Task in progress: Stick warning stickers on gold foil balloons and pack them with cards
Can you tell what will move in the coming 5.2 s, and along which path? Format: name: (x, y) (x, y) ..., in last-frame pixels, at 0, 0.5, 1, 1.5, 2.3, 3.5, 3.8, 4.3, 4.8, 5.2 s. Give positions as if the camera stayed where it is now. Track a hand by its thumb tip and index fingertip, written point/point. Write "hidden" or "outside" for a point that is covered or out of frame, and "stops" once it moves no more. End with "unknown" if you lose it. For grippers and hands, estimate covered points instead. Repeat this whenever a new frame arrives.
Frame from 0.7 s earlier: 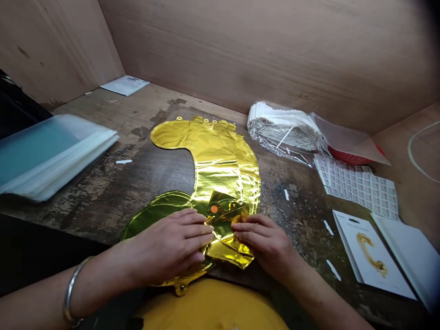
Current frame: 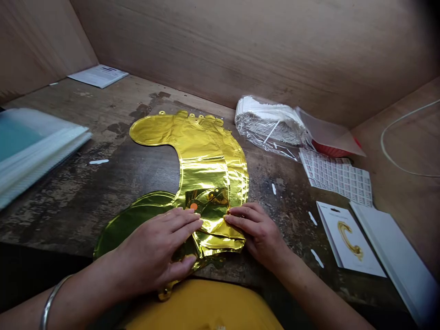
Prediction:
folded gold foil balloon: (214, 221) (214, 219) (209, 205) (205, 188) outside (185, 212) (194, 221) hidden hidden hidden
white letter C balloon card: (349, 239) (349, 239) (349, 239) (349, 239) (349, 239) (217, 204) (179, 194) (187, 214) (182, 213) (192, 214)
left hand: (190, 253)/(204, 226) (193, 232)/(204, 227) (191, 215)/(186, 221) (197, 225)/(215, 216) (280, 200)/(304, 186) unknown
right hand: (237, 226)/(225, 219) (235, 224)/(224, 220) (228, 209)/(234, 219) (225, 208)/(218, 199) outside/(428, 247) (199, 214)/(207, 204) (196, 215)/(201, 200) (210, 225)/(197, 209) (206, 234)/(193, 222) (225, 218)/(236, 186)

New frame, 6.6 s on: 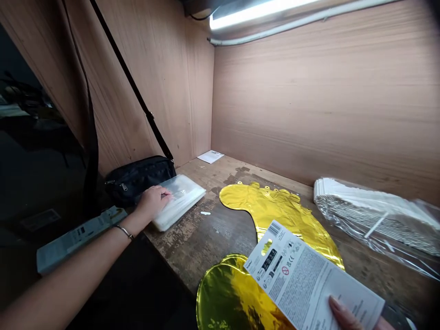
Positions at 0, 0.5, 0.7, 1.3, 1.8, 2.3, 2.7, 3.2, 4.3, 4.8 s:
white letter C balloon card: hidden hidden (365, 285) outside outside outside (382, 328) (335, 308) (317, 302) (319, 293)
clear plastic sleeve: (177, 195) (161, 186) (245, 240) (285, 296) (286, 296) (295, 305) (307, 259) (298, 257) (319, 313) (322, 300)
left hand: (172, 195)/(171, 191) (168, 176)/(165, 176) (228, 218)/(228, 216) (304, 323)/(312, 290) (303, 323)/(309, 289) outside/(324, 309) (290, 252)/(284, 223) (322, 280)/(299, 260) (317, 285)/(307, 274) (342, 323)/outside

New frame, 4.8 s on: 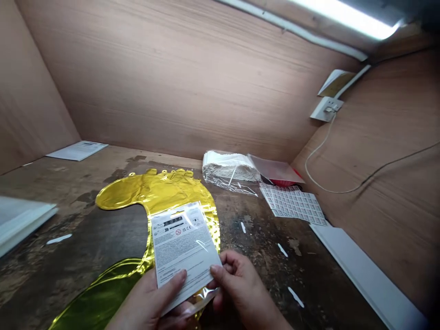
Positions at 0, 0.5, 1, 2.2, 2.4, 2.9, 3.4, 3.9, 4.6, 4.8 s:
white letter C balloon card: (184, 254) (191, 244) (185, 239) (185, 243) (185, 244) (184, 244) (183, 247) (184, 247) (187, 252) (186, 253)
clear plastic sleeve: (186, 258) (193, 250) (187, 243) (187, 248) (187, 249) (186, 248) (185, 251) (185, 252) (188, 256) (188, 257)
white plastic straw: (232, 174) (232, 174) (238, 178) (222, 267) (218, 261) hidden hidden hidden hidden hidden
left hand: (191, 269)/(197, 273) (199, 281)/(205, 251) (202, 267)/(199, 243) (201, 275)/(201, 238) (200, 276)/(201, 238) (196, 279)/(205, 248) (194, 281)/(208, 253) (187, 283)/(198, 263) (156, 329)/(179, 303) outside/(179, 304)
right hand: (212, 265)/(215, 273) (236, 208)/(235, 212) (233, 186)/(234, 187) (232, 286)/(223, 269) (227, 273)/(227, 272) (220, 261)/(222, 269) (224, 262)/(221, 272) (217, 280)/(205, 270) (183, 319)/(173, 313) (183, 325)/(170, 328)

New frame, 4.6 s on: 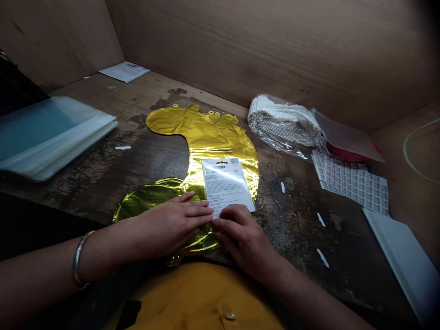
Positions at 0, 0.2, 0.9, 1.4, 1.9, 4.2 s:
white letter C balloon card: (227, 187) (227, 187) (226, 186) (233, 196) (239, 197) hidden
clear plastic sleeve: (228, 191) (228, 191) (227, 190) (233, 200) (239, 201) hidden
left hand: (198, 230)/(216, 220) (196, 230)/(216, 222) (198, 228)/(216, 221) (209, 224)/(213, 229) (226, 232)/(233, 228) unknown
right hand: (220, 232)/(212, 225) (220, 235)/(210, 233) (215, 229)/(212, 234) (327, 290)/(326, 308) (298, 271)/(290, 260) unknown

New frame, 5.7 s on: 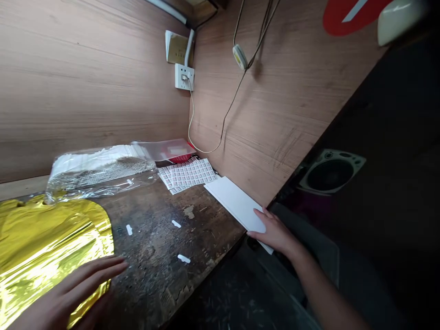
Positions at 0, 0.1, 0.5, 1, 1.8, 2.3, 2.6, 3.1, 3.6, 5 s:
white letter C balloon card: (239, 207) (239, 207) (241, 208) (243, 209) (223, 258) (213, 254) (221, 302) (219, 303) (216, 312) (216, 311)
right hand: (251, 230)/(256, 210) (251, 231)/(256, 210) (255, 224)/(253, 215) (266, 213)/(260, 219) (233, 231)/(227, 236) (228, 247)/(218, 242) (240, 230)/(232, 227) (229, 257)/(230, 266) (227, 263)/(218, 256) (272, 300)/(268, 311)

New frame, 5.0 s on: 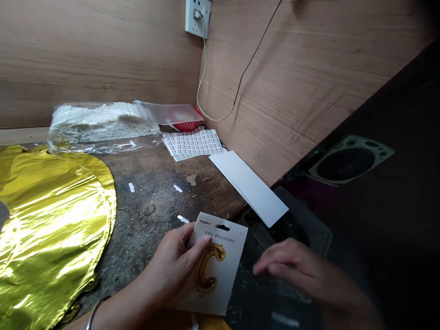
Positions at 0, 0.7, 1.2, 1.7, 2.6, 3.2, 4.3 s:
white letter C balloon card: (210, 265) (210, 208) (204, 185) (204, 181) (194, 173) stops
white letter C balloon card: (248, 186) (248, 186) (248, 186) (247, 180) (245, 196) (253, 217) (247, 273)
left hand: (215, 237)/(213, 243) (184, 180)/(185, 178) (204, 202)/(204, 185) (205, 199)/(205, 183) (241, 189)/(235, 190) (224, 203)/(224, 209) (230, 218)/(222, 222)
right hand: (267, 263)/(260, 272) (212, 177)/(215, 185) (243, 176)/(245, 174) (260, 214)/(270, 188) (260, 228)/(269, 190) (257, 204)/(251, 205) (249, 223)/(251, 235)

